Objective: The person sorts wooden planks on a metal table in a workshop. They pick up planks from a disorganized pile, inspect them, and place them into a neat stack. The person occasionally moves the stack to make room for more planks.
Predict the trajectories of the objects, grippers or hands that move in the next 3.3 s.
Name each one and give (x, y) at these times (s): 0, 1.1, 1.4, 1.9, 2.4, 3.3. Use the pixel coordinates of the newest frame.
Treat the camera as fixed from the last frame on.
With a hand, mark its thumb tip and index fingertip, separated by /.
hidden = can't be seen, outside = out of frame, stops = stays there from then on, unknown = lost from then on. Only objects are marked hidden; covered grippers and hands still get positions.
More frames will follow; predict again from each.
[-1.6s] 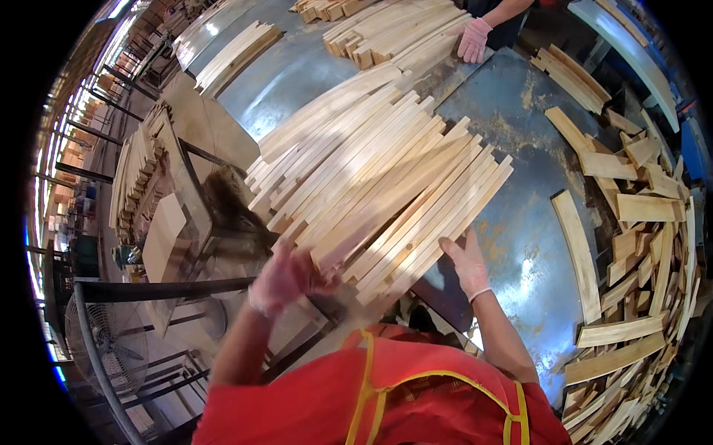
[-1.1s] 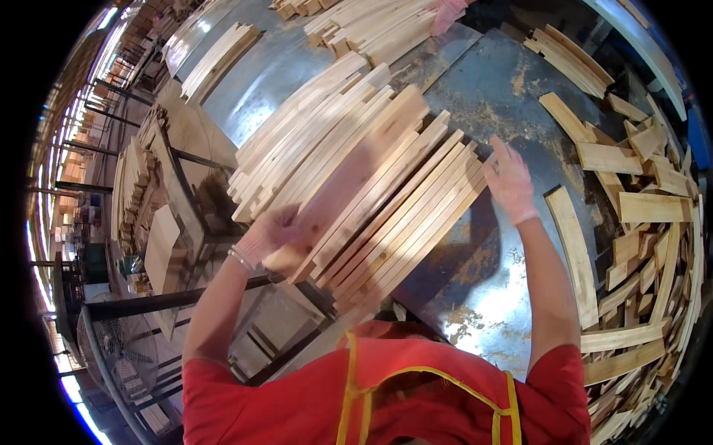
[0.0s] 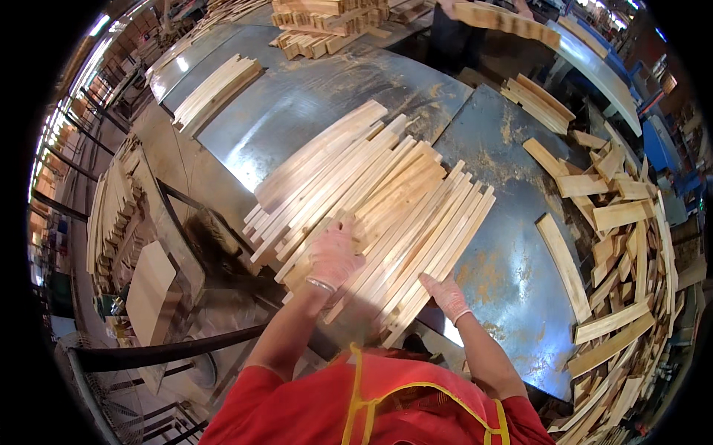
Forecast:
wide pinkish wooden plank: (384, 211) (335, 207) (335, 207) (335, 207) (335, 207) hidden
large bundle of pale planks: (423, 250) (449, 256) (471, 245) (477, 264) (431, 262) (415, 229)
left hand: (363, 256)/(347, 218) (419, 258)/(392, 253) (476, 247)/(443, 227) (445, 255)/(441, 218) (342, 321)/(334, 310) (349, 208)/(357, 215)
right hand: (421, 277)/(446, 265) (470, 259)/(473, 250) (492, 246)/(490, 243) (487, 296)/(499, 276) (453, 279)/(454, 262) (465, 196)/(473, 174)

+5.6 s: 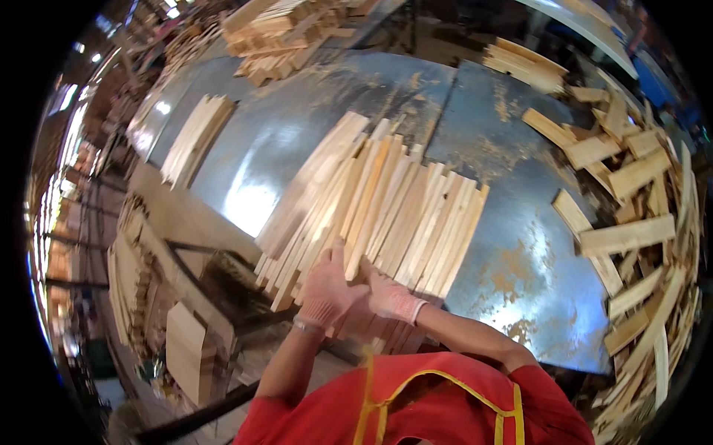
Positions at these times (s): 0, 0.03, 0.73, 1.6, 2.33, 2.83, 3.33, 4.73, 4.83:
small bundle of yellowish planks: (365, 211) (363, 211) (341, 229) (343, 222) (358, 211) (392, 227) stops
golden wooden plank: hidden hidden hidden hidden (468, 252) (435, 246) (436, 231) hidden hidden
knotty yellow wooden plank: hidden hidden hidden hidden hidden hidden (658, 284) (539, 256) (539, 256)
left hand: (355, 281)/(328, 237) (352, 281)/(325, 237) (326, 241)/(341, 241) (357, 273)/(332, 228) (360, 263)/(345, 224) (352, 251)/(334, 222) (422, 269)/(417, 247) (441, 327)/(436, 295) (432, 323)/(427, 293)
right hand: (363, 296)/(368, 253) (363, 296)/(365, 252) (348, 270)/(361, 250) (366, 279)/(368, 256) (471, 270)/(468, 275) (352, 271)/(351, 273) (645, 320)/(639, 298) (441, 321)/(436, 311) (475, 316)/(460, 312)

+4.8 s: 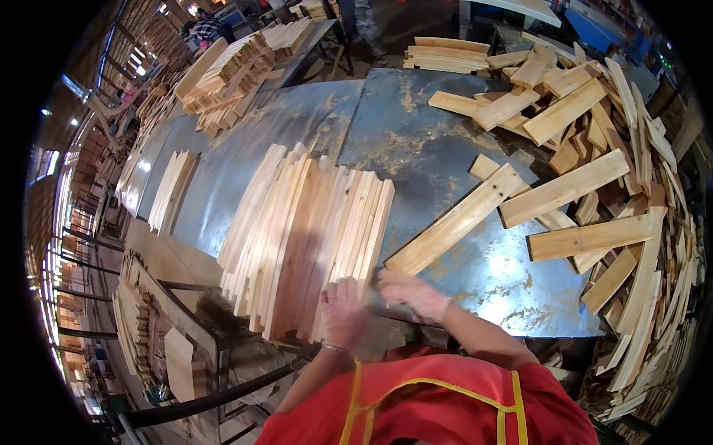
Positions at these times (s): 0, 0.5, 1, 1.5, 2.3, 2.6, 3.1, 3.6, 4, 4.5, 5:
knotty yellow wooden plank: (455, 222) (478, 208) (424, 251) (370, 228) hidden hidden hidden hidden hidden hidden hidden
knotty brown wooden plank: (593, 236) (601, 238) (442, 259) (383, 235) hidden hidden hidden hidden hidden hidden hidden
light tan wooden plank: (566, 189) (566, 189) (566, 189) (566, 189) (525, 234) (450, 261) (414, 274) (386, 249) hidden hidden hidden
tan wooden plank: hidden hidden (606, 232) (606, 232) (547, 232) (475, 251) (448, 228) (393, 252) hidden hidden hidden
yellowish wooden plank: hidden hidden (614, 268) (614, 268) (592, 254) (554, 277) (469, 237) (400, 253) hidden hidden hidden
long pale wooden plank: hidden hidden hidden hidden hidden (596, 222) (596, 222) (596, 222) (596, 222) (538, 243) (410, 264)
long golden wooden plank: hidden hidden hidden hidden hidden (617, 261) (617, 261) (617, 261) (620, 260) (569, 264) (416, 253)
left hand: (364, 308)/(350, 279) (434, 262)/(414, 233) (406, 318)/(400, 311) (406, 286)/(402, 253) (498, 247)/(502, 245) (427, 309)/(437, 299) (404, 310)/(407, 299) (388, 303)/(375, 275) (536, 262)/(529, 223) (484, 327)/(480, 291) (409, 321)/(401, 293)
right hand: (390, 292)/(380, 292) (606, 237)/(606, 233) (431, 278)/(427, 274) (556, 258)/(565, 244) (599, 264)/(603, 253) (546, 287)/(559, 271) (467, 278)/(485, 239) (501, 244)/(500, 222) (639, 236)/(658, 213) (587, 253)/(570, 257) (442, 254)/(438, 257)

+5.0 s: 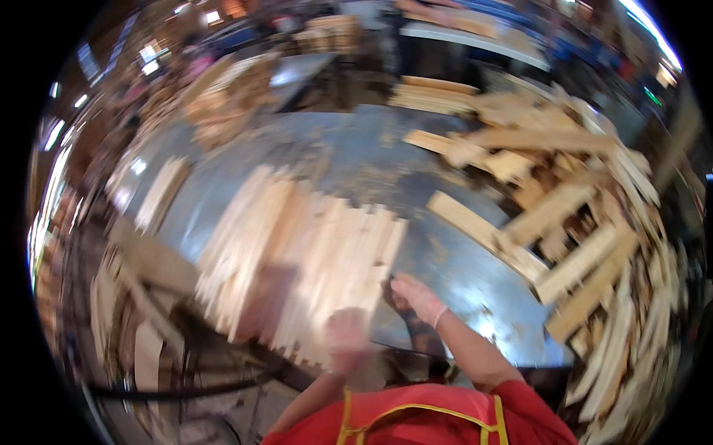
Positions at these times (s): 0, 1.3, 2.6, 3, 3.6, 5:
broad pale wooden plank: hidden (375, 303) (387, 263) (392, 258) (391, 262) hidden
honey-colored wooden plank: hidden (483, 166) (485, 240) (410, 277) (394, 282) hidden
yellow-grained wooden plank: hidden hidden (602, 169) (602, 169) (578, 181) (425, 276)
left hand: (367, 338)/(361, 311) (337, 342)/(335, 317) (375, 330)/(371, 310) (381, 341)/(376, 310) (378, 333)/(375, 314) (388, 335)/(385, 310)
right hand: (403, 278)/(401, 281) (525, 213)/(527, 192) (486, 255)/(488, 223) (392, 301)/(397, 308) (577, 210)/(592, 191) (614, 236)/(633, 220)

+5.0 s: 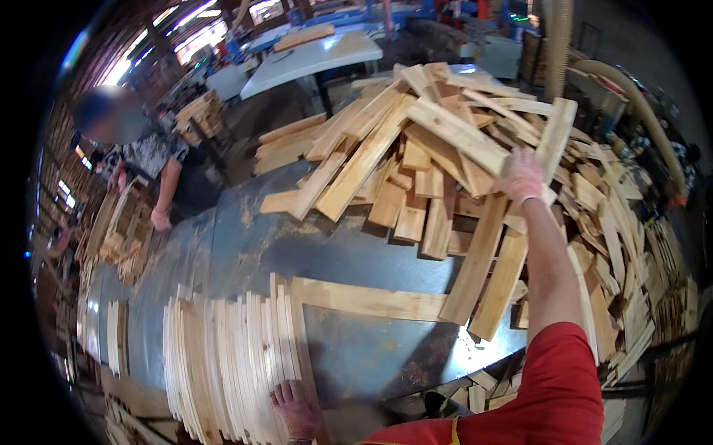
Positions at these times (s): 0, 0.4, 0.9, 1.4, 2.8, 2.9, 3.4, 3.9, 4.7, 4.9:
cream wooden plank: (474, 142) (358, 257) (310, 370) (306, 358) hidden hidden hidden hidden hidden hidden
flat blond wooden plank: (368, 300) (368, 300) (367, 301) (339, 351) hidden hidden hidden hidden hidden hidden
bundle of knotty planks: hidden hidden hidden hidden (326, 210) (348, 321) (322, 360) (300, 345) (308, 351) (291, 335)
wide tan wooden plank: hidden hidden hidden hidden hidden hidden hidden hidden (222, 360) (207, 372)
left hand: (311, 400)/(296, 382) (308, 400)/(294, 384) (323, 400)/(296, 377) (323, 398)/(300, 379) (312, 331)/(254, 294) (314, 349)/(273, 318) (318, 407)/(313, 398) (322, 394)/(303, 382) (255, 354)/(254, 350) (240, 364)/(224, 356)
right hand: (502, 183)/(517, 152) (407, 294)/(411, 258) (361, 339)/(365, 322) (350, 395)/(362, 364) (319, 325)/(325, 283) (327, 340)/(332, 304) (340, 376)/(340, 354) (287, 295)/(281, 275) (318, 337)/(327, 340) (307, 371)/(320, 363)

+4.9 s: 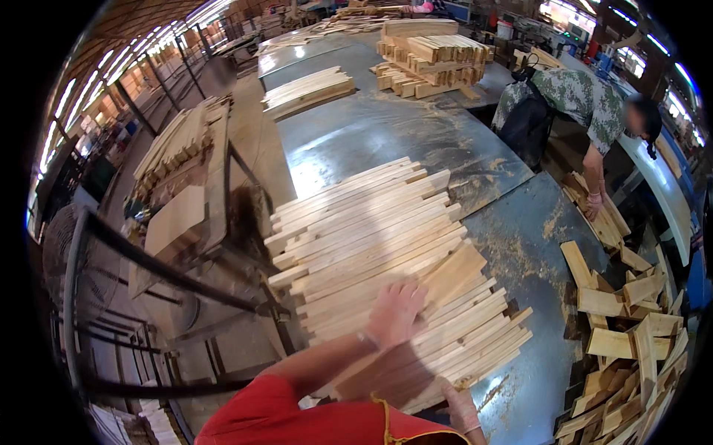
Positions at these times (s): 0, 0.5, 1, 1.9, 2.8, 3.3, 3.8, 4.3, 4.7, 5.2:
bundle of knotty planks: (468, 345) (434, 258) (419, 273) stops
wide tan wooden plank: (418, 311) (391, 215) (388, 218) (382, 224) hidden hidden hidden hidden hidden hidden
bunch of three planks: hidden outside outside (473, 347) hidden hidden (432, 324) hidden hidden hidden
whitish wooden plank: hidden hidden hidden hidden outside outside (483, 403) (432, 301) (451, 303) (451, 303)
golden-brown knotty plank: hidden hidden hidden hidden outside outside (504, 427) (433, 327) (454, 320) (454, 320)
left hand: (426, 319)/(424, 293) (361, 247)/(362, 221) (498, 385)/(522, 363) (383, 384)/(405, 360) outside outside (461, 410)/(467, 399) (396, 332)/(405, 305) (477, 369)/(509, 350) (563, 413)/(586, 391)
right hand: (443, 385)/(446, 381) (386, 281)/(412, 294) outside (425, 361)/(433, 359) unknown

